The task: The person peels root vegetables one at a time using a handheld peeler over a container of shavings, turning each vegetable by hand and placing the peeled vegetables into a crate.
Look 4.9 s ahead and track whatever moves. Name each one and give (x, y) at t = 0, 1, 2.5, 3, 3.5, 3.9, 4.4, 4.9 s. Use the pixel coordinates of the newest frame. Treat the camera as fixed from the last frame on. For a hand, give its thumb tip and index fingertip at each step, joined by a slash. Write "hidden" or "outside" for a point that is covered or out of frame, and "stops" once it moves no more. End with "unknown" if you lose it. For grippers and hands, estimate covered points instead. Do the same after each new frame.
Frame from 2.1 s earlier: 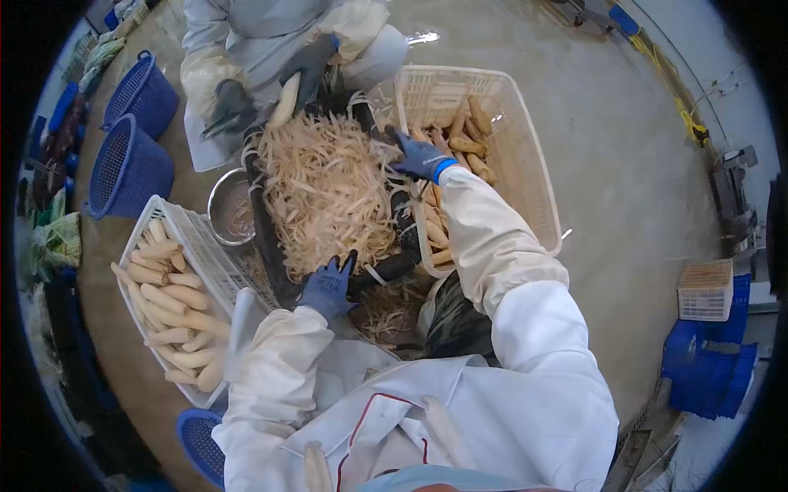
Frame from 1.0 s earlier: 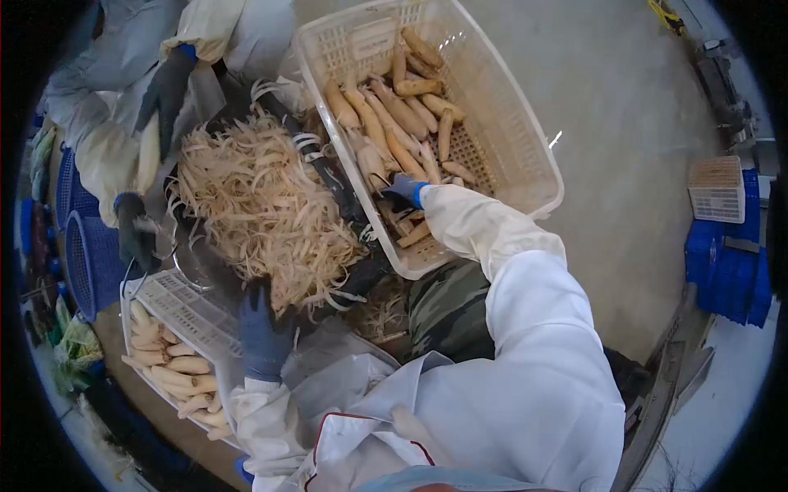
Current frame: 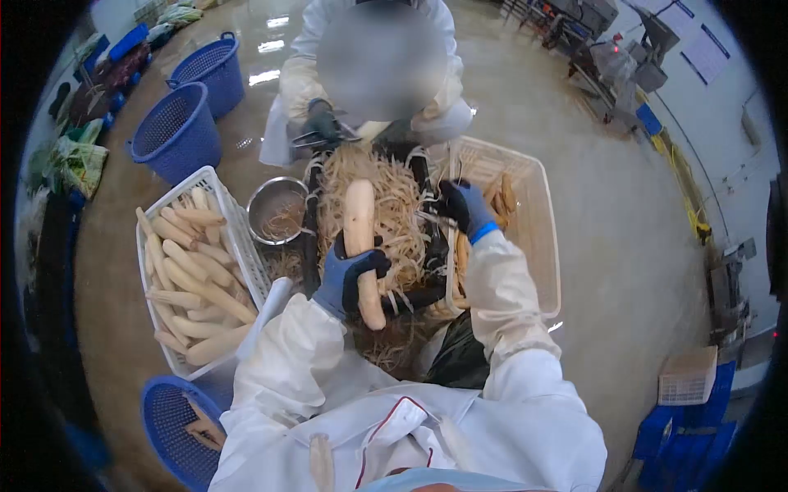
metal handheld peeler: (443, 199) (453, 174) (420, 186) (424, 195) (396, 215) (403, 219) (394, 221) (417, 201)
long pale root vegetable: (361, 252) (359, 260) (383, 247) (342, 252) (364, 246) (364, 246) (364, 246) (358, 272)
left hand: (380, 256)/(374, 239) (375, 284)/(359, 236) (389, 286)/(373, 217) (344, 270)/(326, 234) (378, 235)/(377, 232) (350, 224)/(350, 227) (364, 244)/(362, 228) (351, 293)/(336, 277)
right hand: (434, 189)/(435, 188) (447, 163)/(449, 160) (403, 194)/(406, 193) (429, 184)/(426, 184) (397, 204)/(390, 206) (411, 199)/(401, 197) (401, 212)/(394, 206) (420, 192)/(418, 191)

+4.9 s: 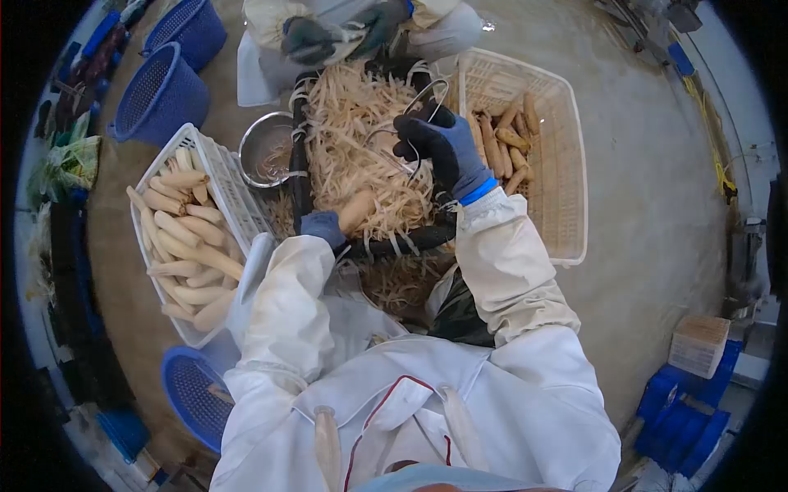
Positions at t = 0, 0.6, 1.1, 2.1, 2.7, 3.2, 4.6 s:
metal handheld peeler: (405, 133) (471, 109) (434, 119) (394, 137) (434, 108) (417, 104) (458, 95)
long pale root vegetable: (347, 219) (355, 192) (344, 190) (339, 188) (335, 189) (335, 187) (364, 186)
left hand: (347, 238)/(330, 221) (362, 234)/(341, 201) (357, 229)/(351, 208) (350, 230)/(351, 215) (350, 222)/(349, 193) (342, 220)/(351, 199) (363, 237)/(365, 204)
right hand: (409, 122)/(407, 120) (456, 92)/(458, 95) (421, 104)/(423, 101) (391, 133)/(395, 128) (424, 103)/(427, 100) (414, 101)/(416, 98) (458, 85)/(461, 83)

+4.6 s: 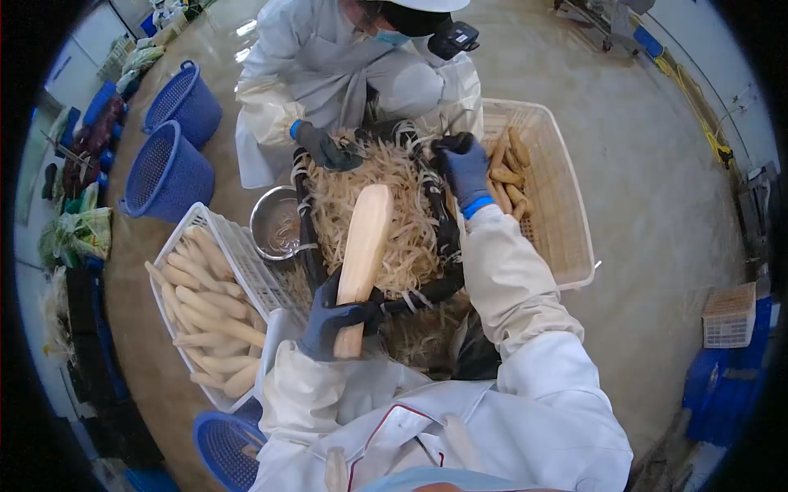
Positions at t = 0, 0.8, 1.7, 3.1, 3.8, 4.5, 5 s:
metal handheld peeler: (441, 154) hidden (416, 165) (400, 174) (373, 238) (450, 155) (426, 180)
long pale root vegetable: (362, 266) (376, 266) (378, 264) (371, 268) (367, 282) (364, 273) (374, 272)
left hand: (372, 303)/(370, 273) (356, 274)/(366, 268) (392, 309)/(362, 260) (385, 311)/(367, 268) (383, 315)/(375, 280) (380, 316)/(375, 283) (389, 327)/(377, 280)
right hand: (438, 144)/(441, 141) (375, 252)/(374, 235) (416, 159)/(417, 151) (396, 169)/(400, 164) (369, 229)/(368, 221) (437, 149)/(441, 146) (420, 161)/(419, 159)

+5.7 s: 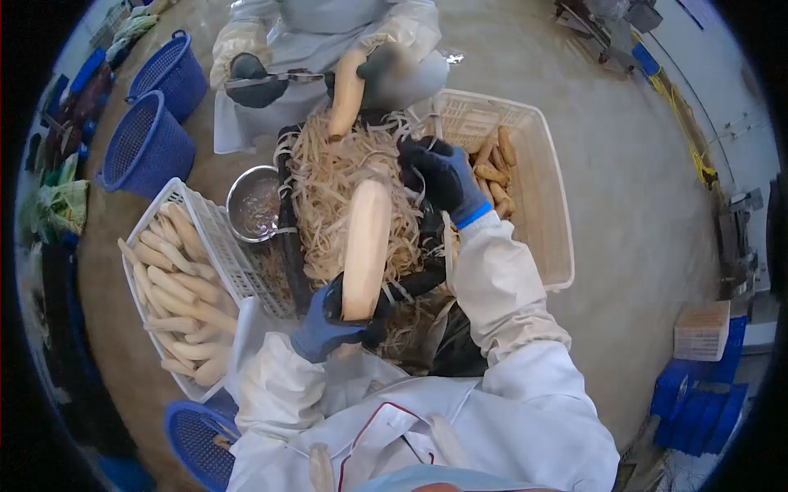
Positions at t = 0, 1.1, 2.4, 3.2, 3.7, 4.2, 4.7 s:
metal handheld peeler: (416, 166) hidden (427, 153) (427, 154) (420, 158) (365, 226) (359, 222)
long pale root vegetable: (364, 261) (351, 275) (355, 281) (351, 285) (340, 280) (346, 276) (339, 287)
left hand: (378, 332)/(369, 279) (363, 265)/(361, 237) (378, 310)/(374, 273) (365, 309)/(370, 274) (357, 292)/(354, 265) (360, 287)/(353, 246) (348, 295)/(357, 270)
right hand: (413, 155)/(410, 152) (340, 280)/(339, 282) (423, 142)/(422, 143) (426, 138)/(426, 136) (419, 157)/(419, 154) (367, 227)/(363, 211) (368, 215)/(370, 204)

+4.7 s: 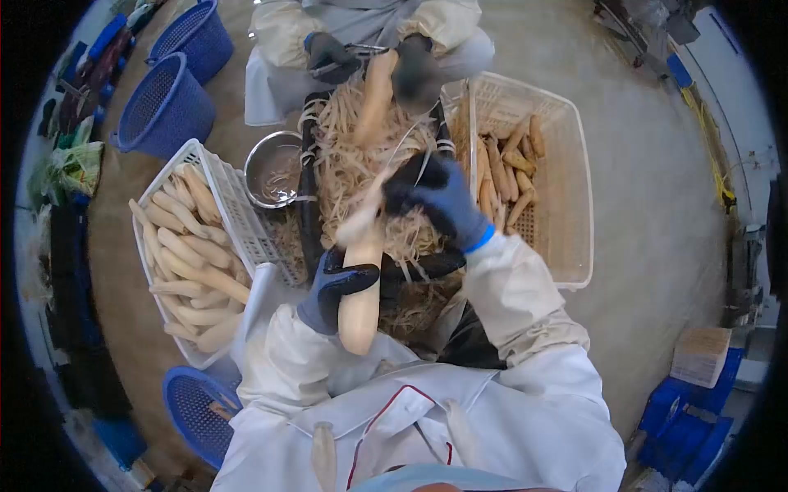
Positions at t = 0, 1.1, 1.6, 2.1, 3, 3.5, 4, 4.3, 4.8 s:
metal handheld peeler: (389, 197) hidden (414, 173) (424, 149) (462, 127) (442, 155) (398, 206) (437, 151) (409, 190)
long pale root vegetable: (363, 264) (375, 240) (361, 241) (372, 250) (385, 255) (375, 247) (375, 253) (383, 251) (380, 259)
left hand: (372, 274)/(383, 248) (367, 227)/(370, 231) (381, 257)/(368, 225) (384, 269)/(387, 241) (382, 267)/(400, 242) (385, 270)/(389, 235) (379, 268)/(391, 242) (388, 276)/(397, 244) (383, 265)/(390, 242)
right hand: (400, 190)/(403, 179) (376, 224)/(382, 223) (407, 163)/(409, 159) (423, 145)/(428, 135) (453, 124)/(457, 118) (439, 155)/(440, 146) (410, 186)/(410, 169) (437, 142)/(439, 138) (405, 177)/(409, 166)

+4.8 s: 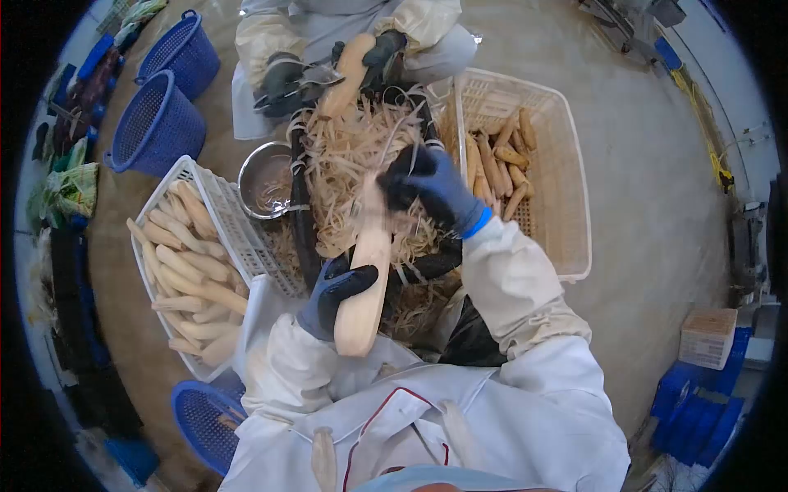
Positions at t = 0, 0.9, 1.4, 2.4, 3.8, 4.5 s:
metal handheld peeler: (394, 194) (423, 148) (443, 127) (421, 146) (421, 227) (443, 161)
long pale root vegetable: (369, 264) (375, 267) (377, 274) (378, 264) (379, 248) (346, 230)
left hand: (372, 271)/(379, 247) (386, 293)/(386, 247) (373, 312)/(398, 276) (393, 296)/(383, 239) (400, 265)/(387, 234) (356, 243)/(332, 214)
right hand: (389, 182)/(393, 170) (420, 137)/(420, 132) (442, 117)/(442, 112) (421, 145)/(421, 141) (384, 227)/(369, 196) (456, 132)/(434, 132)

